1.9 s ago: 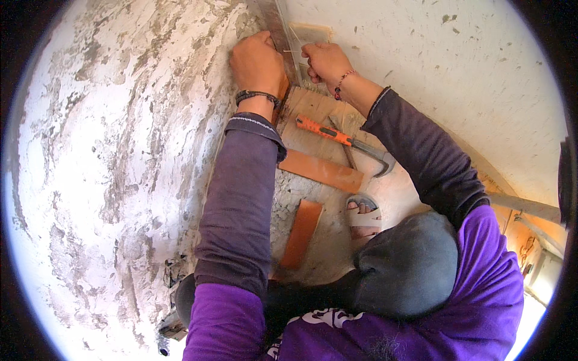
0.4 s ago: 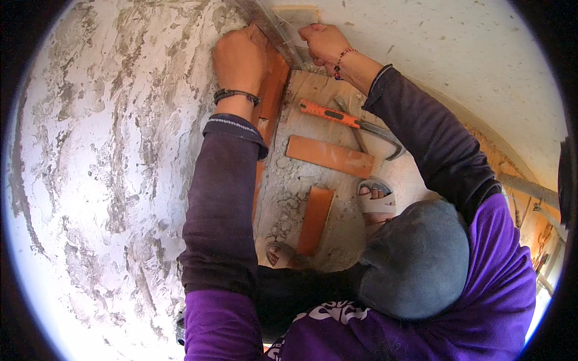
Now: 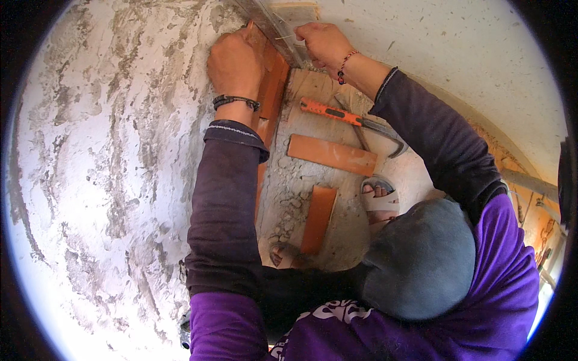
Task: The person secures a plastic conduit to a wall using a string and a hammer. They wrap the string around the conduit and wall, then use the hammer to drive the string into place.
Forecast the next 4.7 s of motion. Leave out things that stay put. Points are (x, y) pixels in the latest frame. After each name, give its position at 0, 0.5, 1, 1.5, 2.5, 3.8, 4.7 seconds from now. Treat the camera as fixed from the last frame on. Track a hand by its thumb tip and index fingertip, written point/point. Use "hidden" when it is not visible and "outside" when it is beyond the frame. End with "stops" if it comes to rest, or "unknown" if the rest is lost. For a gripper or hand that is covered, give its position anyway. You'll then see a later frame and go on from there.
thin metal wire: (284, 38) (268, 16) (283, 9) (287, 13) (280, 8) (283, 15) (286, 23)
left hand: (255, 32)/(246, 33) (251, 29)/(249, 34) (257, 28)/(255, 29) (256, 24)/(258, 24) (259, 20)/(251, 9) (252, 32)/(248, 31) (278, 45)/(281, 44)
right hand: (296, 32)/(295, 38) outside/(280, 3) outside outside/(289, 5) outside outside/(291, 4) (295, 6)/(294, 16)

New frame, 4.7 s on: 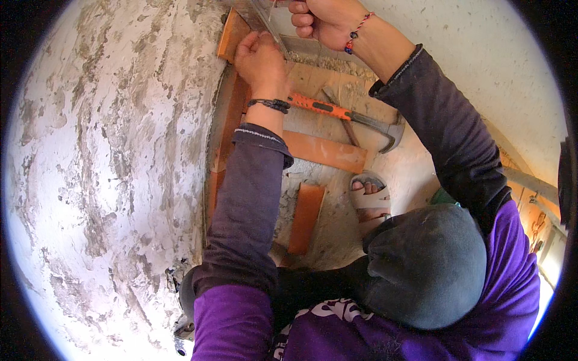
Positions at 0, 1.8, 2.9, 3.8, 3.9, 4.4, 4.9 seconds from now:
left hand: (263, 35)/(266, 34) (266, 34)/(270, 23) outside outside outside outside (248, 20)/(234, 13)
right hand: outside/(281, 3) outside/(279, 8) (285, 21)/(285, 27) (278, 17)/(282, 26) (277, 17)/(281, 26) (282, 17)/(284, 25) (285, 18)/(286, 26)

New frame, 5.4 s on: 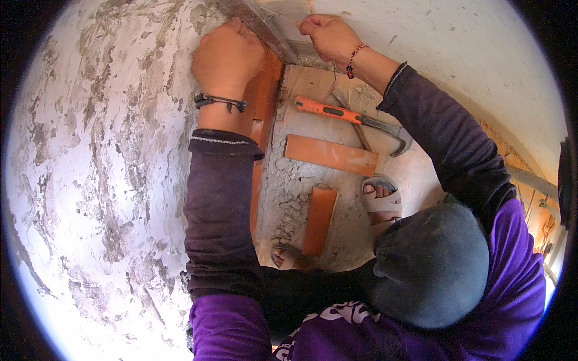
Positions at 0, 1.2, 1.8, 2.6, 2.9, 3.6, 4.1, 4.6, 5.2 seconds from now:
thin metal wire: (291, 24) (263, 12) (301, 32) (267, 1) outside outside outside outside outside
left hand: (248, 31)/(240, 30) (252, 39)/(243, 36) (238, 32)/(237, 40) (224, 39)/(224, 42) (227, 50)/(231, 53) (234, 12)/(219, 7) (231, 8)/outside (235, 9)/(228, 1) (234, 3)/(234, 6)
right hand: (297, 24)/(301, 34) (272, 16)/(280, 23) outside outside/(285, 3) outside outside outside outside outside

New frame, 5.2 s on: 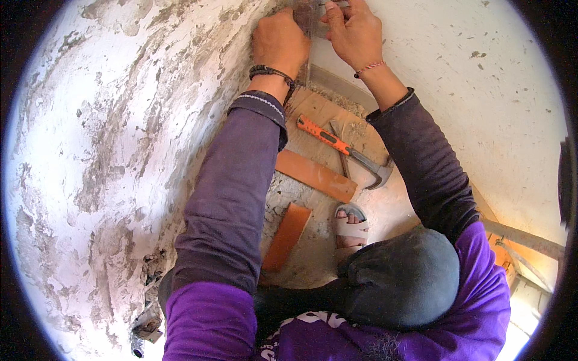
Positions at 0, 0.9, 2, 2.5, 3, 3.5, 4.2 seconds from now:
thin metal wire: (319, 6) hidden (223, 68) (217, 68) (244, 67) (219, 81) (260, 104)
short terracotta tile piece: hidden hidden (284, 47) (272, 64) (274, 67) (272, 73) (294, 165)
left hand: (300, 13)/(295, 15) (280, 22)/(277, 17) (217, 85)/(203, 79) (210, 84)/(197, 77) (245, 82)/(229, 75) (218, 86)/(204, 78) (244, 87)/(240, 82)
right hand: (337, 3)/outside (282, 26)/(277, 24) (274, 62)/(267, 46) (253, 80)/(248, 73) (267, 91)/(270, 64) (255, 99)/(284, 45) (307, 182)/(287, 158)

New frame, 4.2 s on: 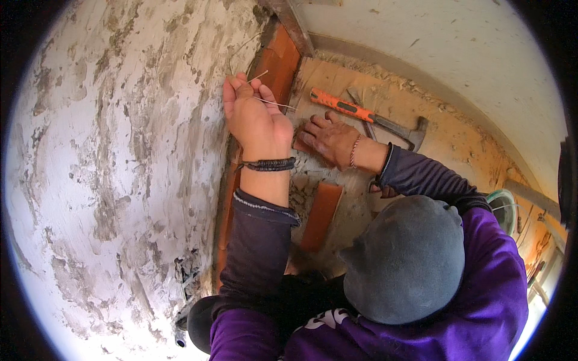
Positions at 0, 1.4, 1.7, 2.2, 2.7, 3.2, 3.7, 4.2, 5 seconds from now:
thin metal wire: (256, 92) (262, 63) (269, 58) (287, 52) (272, 53) (272, 87) (268, 69) (269, 65) (303, 55)
short terracotta tile piece: (310, 146) (331, 141) stops
left hand: (233, 80)/(229, 76) (269, 56)/(264, 52) (274, 52)/(270, 46) (263, 43)/(267, 41) (257, 41)/(255, 36) (256, 33)/(251, 22) (263, 24)/(263, 22) (267, 22)/(261, 18) (274, 23)/(258, 18)
right hand: (331, 159)/(305, 137) (256, 54)/(244, 47) (260, 48)/(245, 41) (292, 37)/(286, 31) (301, 33)/(295, 27) (299, 30)/(294, 25) (299, 24)/(297, 28) (314, 25)/(310, 29) (311, 80)/(316, 77)

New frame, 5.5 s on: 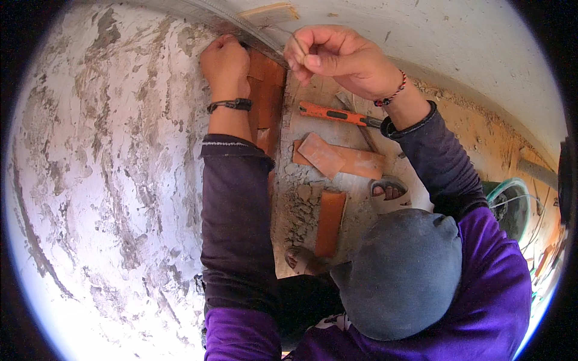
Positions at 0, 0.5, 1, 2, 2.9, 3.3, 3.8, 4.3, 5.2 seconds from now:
thin metal wire: (285, 32) (274, 22) (277, 37) (307, 32) (305, 33) (301, 18) outside (282, 1) outside
left hand: (238, 39)/(234, 41) (261, 36)/(237, 32) (261, 33)/(235, 31) (243, 50)/(272, 32) (243, 41)/(257, 25) (236, 42)/(262, 25) (253, 37)/(265, 28) (235, 42)/(242, 35) (236, 38)/(249, 36)
right hand: (311, 60)/(308, 65) (303, 52)/(301, 59) (298, 48)/(291, 59) (332, 43)/(346, 63) (315, 45)/(333, 67) (312, 29)/(320, 52) outside/(308, 19) outside/(313, 18) (311, 4)/(316, 23)

